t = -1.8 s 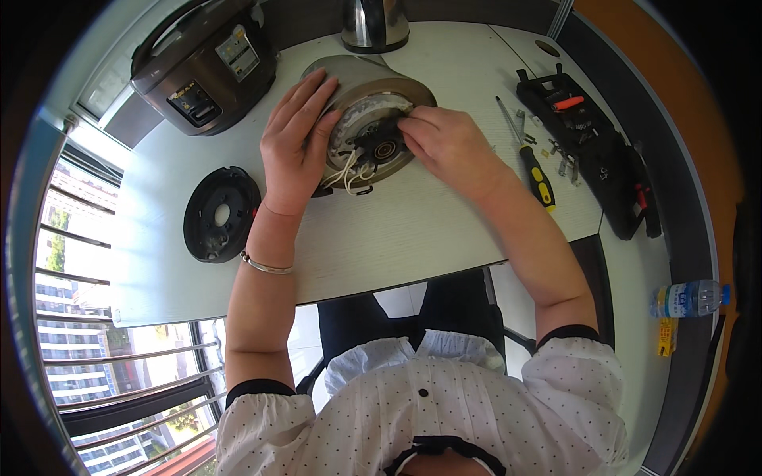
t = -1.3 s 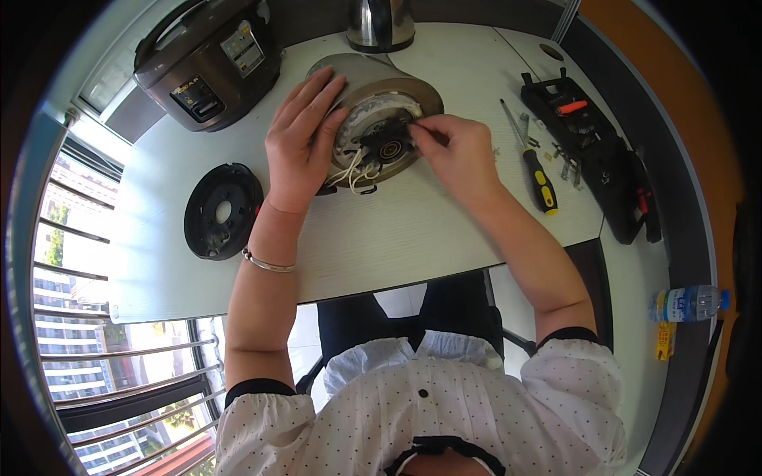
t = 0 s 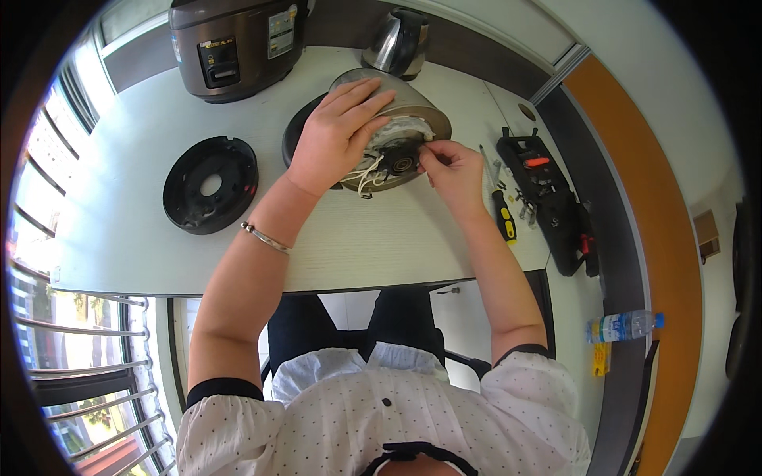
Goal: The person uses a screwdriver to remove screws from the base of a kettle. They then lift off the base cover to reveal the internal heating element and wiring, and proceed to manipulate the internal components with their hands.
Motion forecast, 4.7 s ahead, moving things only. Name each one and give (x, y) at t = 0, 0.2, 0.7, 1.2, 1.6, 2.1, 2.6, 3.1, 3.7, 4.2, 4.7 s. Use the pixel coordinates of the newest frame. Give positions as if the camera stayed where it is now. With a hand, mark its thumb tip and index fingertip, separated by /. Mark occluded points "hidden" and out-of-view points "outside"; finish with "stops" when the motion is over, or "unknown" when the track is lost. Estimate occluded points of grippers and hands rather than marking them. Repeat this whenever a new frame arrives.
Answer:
left hand: (386, 119)/(391, 93) (381, 118)/(391, 91) (377, 115)/(388, 90) (354, 109)/(370, 89) stops
right hand: (418, 150)/(416, 151) (419, 153)/(420, 151) (418, 163)/(422, 158) (407, 169)/(410, 154) (404, 166)/(410, 156) (401, 163)/(407, 157) (404, 164)/(410, 157) (405, 163)/(409, 153) (406, 165)/(411, 157) (421, 160)/(423, 157) (419, 153)/(422, 152)

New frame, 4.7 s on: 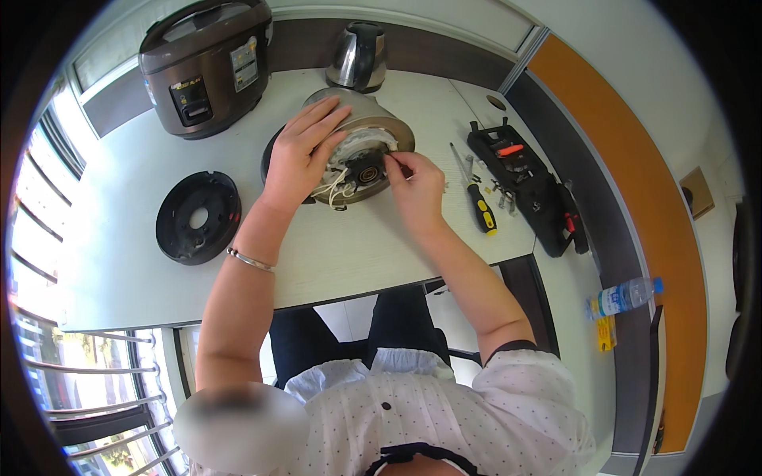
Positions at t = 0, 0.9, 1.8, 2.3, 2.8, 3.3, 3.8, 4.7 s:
left hand: (340, 134)/(345, 109) (321, 132)/(332, 112) (338, 133)/(343, 109) stops
right hand: (386, 161)/(389, 160) (376, 176)/(375, 165) (388, 165)/(391, 158) (388, 161)/(390, 156) (390, 166)/(389, 157) (388, 161)/(390, 157) (389, 167)/(390, 165) (375, 174)/(378, 168)

